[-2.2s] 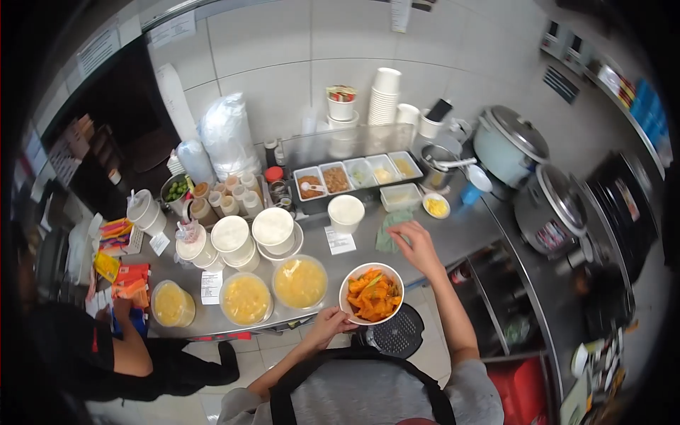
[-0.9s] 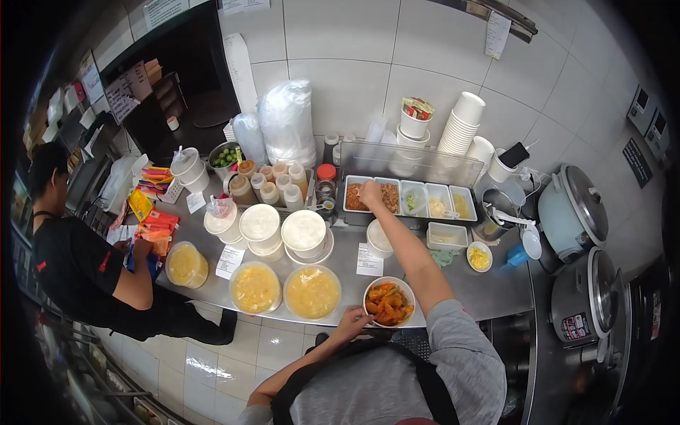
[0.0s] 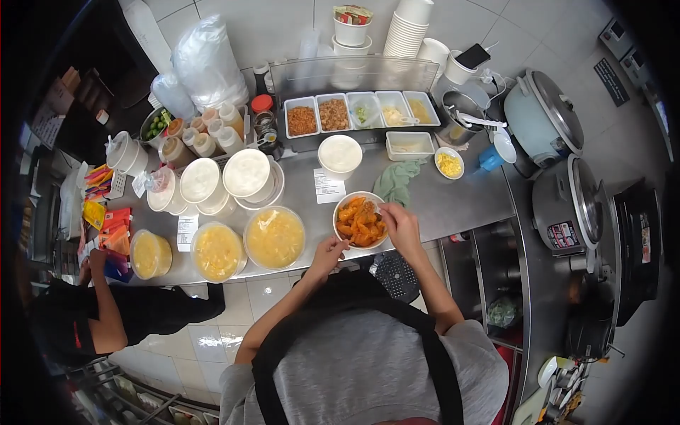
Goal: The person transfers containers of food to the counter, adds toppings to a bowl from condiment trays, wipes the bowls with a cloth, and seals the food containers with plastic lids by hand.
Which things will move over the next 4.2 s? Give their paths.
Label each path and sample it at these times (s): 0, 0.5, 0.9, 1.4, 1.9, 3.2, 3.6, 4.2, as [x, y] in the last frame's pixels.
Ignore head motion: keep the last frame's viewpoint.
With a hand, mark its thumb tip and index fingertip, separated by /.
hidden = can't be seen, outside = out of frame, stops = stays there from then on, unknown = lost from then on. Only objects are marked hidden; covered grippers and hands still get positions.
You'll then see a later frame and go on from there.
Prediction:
small white plastic spoon: [372, 209] [376, 209] [376, 196] [306, 117] stops
green cloth: [396, 182] [396, 182] [396, 182] [396, 182] [396, 182] [396, 182] [417, 203] [428, 211]
left hand: [347, 242]/[346, 248] [348, 243]/[346, 247] [347, 243]/[347, 247] [346, 244]/[345, 249] [348, 241]/[347, 247] [356, 242]/[352, 248] [394, 196]/[394, 189] [396, 177]/[402, 176]
right hand: [387, 210]/[386, 206] [392, 219]/[388, 213] [386, 195]/[381, 190] [324, 116]/[322, 110] [403, 196]/[409, 189] [473, 262]/[479, 256] [416, 195]/[419, 191] [441, 201]/[445, 199]

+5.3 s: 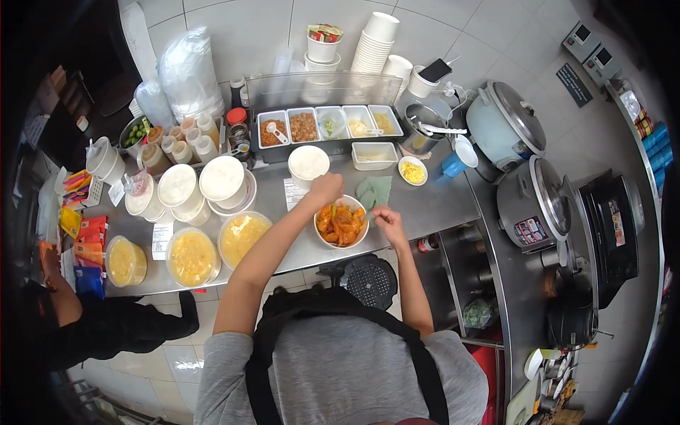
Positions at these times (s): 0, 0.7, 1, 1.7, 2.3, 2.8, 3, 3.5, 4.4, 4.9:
white paper bowl of orange food: [341, 223] [345, 222] [348, 223] [349, 202] stops
green cloth: [373, 193] [363, 194] [359, 197] [361, 202] [354, 258] [282, 281] [274, 273] [260, 272] [238, 263] [232, 280]
clear lidded tub of yellow soup: [244, 239] [244, 239] [244, 239] [244, 239] [244, 239] [244, 239] [244, 239] [245, 243] [243, 259] [247, 255]
left hand: [338, 193]/[337, 192] [337, 197]/[332, 197] [331, 202]/[324, 199] [338, 219]/[340, 222] [372, 259]/[366, 249] [329, 266]/[326, 261] [279, 280]/[281, 279] [242, 273]/[241, 274] [228, 286]/[226, 286] [234, 283]/[234, 283]
right hand: [377, 220]/[373, 217] [380, 225]/[374, 221] [384, 230]/[377, 227] [364, 232]/[361, 224] [426, 229]/[425, 220] [347, 259]/[343, 250] [331, 255]/[336, 251] [323, 219]/[321, 220] [240, 225]/[233, 229] [283, 255]/[273, 255]

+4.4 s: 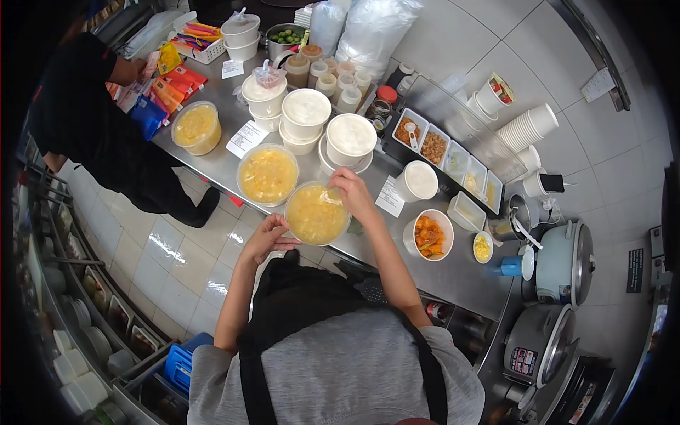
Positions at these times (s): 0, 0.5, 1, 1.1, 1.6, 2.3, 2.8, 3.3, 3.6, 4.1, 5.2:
green cloth: [356, 226] [356, 241] [370, 264] [372, 269] [370, 269] [306, 268] [280, 214] [283, 225] [286, 177] [279, 176] [229, 223]
clear lidded tub of yellow soup: [317, 214] [323, 213] [347, 209] stops
clear lidded tub of yellow soup: [268, 174] [268, 174] [268, 174] [268, 174] [268, 174] [268, 174] [271, 175] [264, 175] [261, 174] [259, 174] [282, 178]
left hand: [288, 225]/[285, 224] [296, 227]/[294, 227] [335, 243]/[333, 241] [341, 249]/[340, 245] [345, 285]/[347, 278] [246, 205]/[244, 204] [240, 191]/[238, 188] [224, 171]/[225, 163] [222, 159]/[227, 152] [222, 159]/[225, 155] [208, 226]/[216, 220]
right hand: [340, 186]/[332, 184] [356, 238]/[349, 232] [385, 254]/[378, 246] [387, 260]/[381, 251] [383, 264]/[382, 249] [303, 256]/[304, 247] [286, 206]/[290, 190] [289, 209]/[297, 203] [288, 166]/[291, 158] [280, 169]/[273, 164] [228, 217]/[226, 206]

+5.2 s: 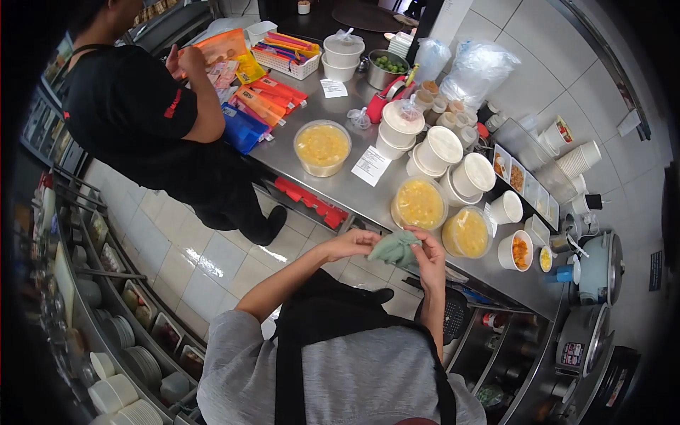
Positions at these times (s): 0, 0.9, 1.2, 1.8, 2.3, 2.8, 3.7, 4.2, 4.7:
green cloth: [395, 249] [303, 193] [322, 242] [349, 265] [486, 302] [539, 280] hidden hidden hidden
left hand: [376, 252]/[383, 246] [299, 177]/[300, 174] [325, 226]/[325, 210] [344, 270]/[350, 261] [409, 292]/[421, 279] [339, 307]/[332, 298] [235, 354]/[238, 352] [164, 288]/[168, 290] [134, 244]/[137, 249]
right hand: [412, 244]/[411, 234] [359, 255]/[359, 237] [347, 250]/[349, 232] [358, 269]/[361, 251] [502, 304]/[507, 293] [549, 268]/[562, 261] [176, 310]/[168, 303] [95, 201]/[90, 192] [66, 139]/[65, 133]

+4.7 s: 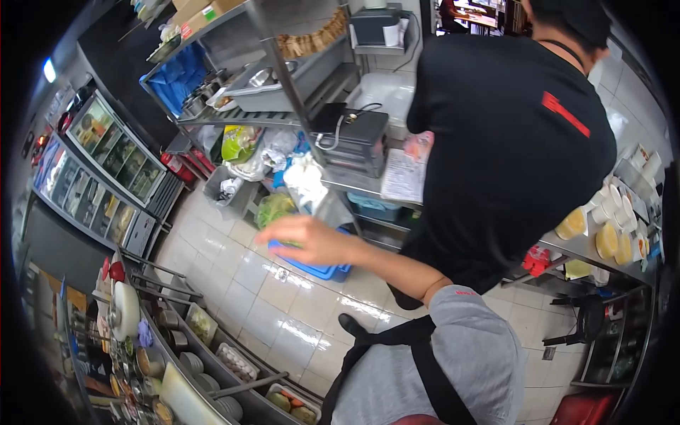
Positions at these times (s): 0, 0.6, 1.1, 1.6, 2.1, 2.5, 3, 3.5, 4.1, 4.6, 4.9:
stack of clear plastic lids: hidden hidden hidden hidden [401, 92] [401, 86] [399, 86] [407, 76] [302, 84] [253, 135] [256, 129]
left hand: [348, 361]/[351, 363] [277, 270]/[278, 268] [319, 111]/[326, 106] [387, 76]/[389, 73] [399, 85]/[396, 86] [394, 84]/[393, 85] [397, 81]/[398, 82] [391, 70]/[387, 73] [286, 97]/[292, 85] [240, 139]/[234, 144] [239, 135]/[233, 136]
right hand: [276, 252]/[262, 238] [350, 78]/[356, 76] [404, 83]/[420, 84] [398, 80]/[414, 81] [402, 85]/[414, 86] [405, 81]/[416, 83] [395, 81]/[403, 80] [423, 64]/[420, 70] [363, 78]/[358, 74] [377, 77]/[376, 75] [381, 77]/[380, 76]

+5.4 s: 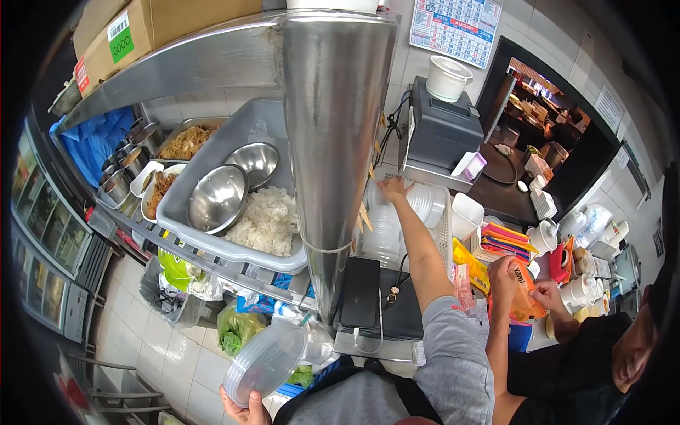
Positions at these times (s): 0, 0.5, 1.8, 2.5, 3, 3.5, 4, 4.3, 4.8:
stack of clear plastic lids: [265, 362] [283, 366] [394, 191] [393, 191] [391, 191] [392, 233] outside hidden outside
left hand: [256, 391]/[229, 381] [266, 390]/[241, 369] [371, 190]/[389, 188] [371, 185]/[388, 186] [364, 197]/[381, 196] [399, 239]/[407, 244] outside unknown
right hand: [380, 189]/[381, 186] [382, 185]/[385, 184] [396, 190]/[398, 189] [396, 187]/[396, 186] [415, 177]/[415, 178] [438, 223]/[435, 221] outside outside outside

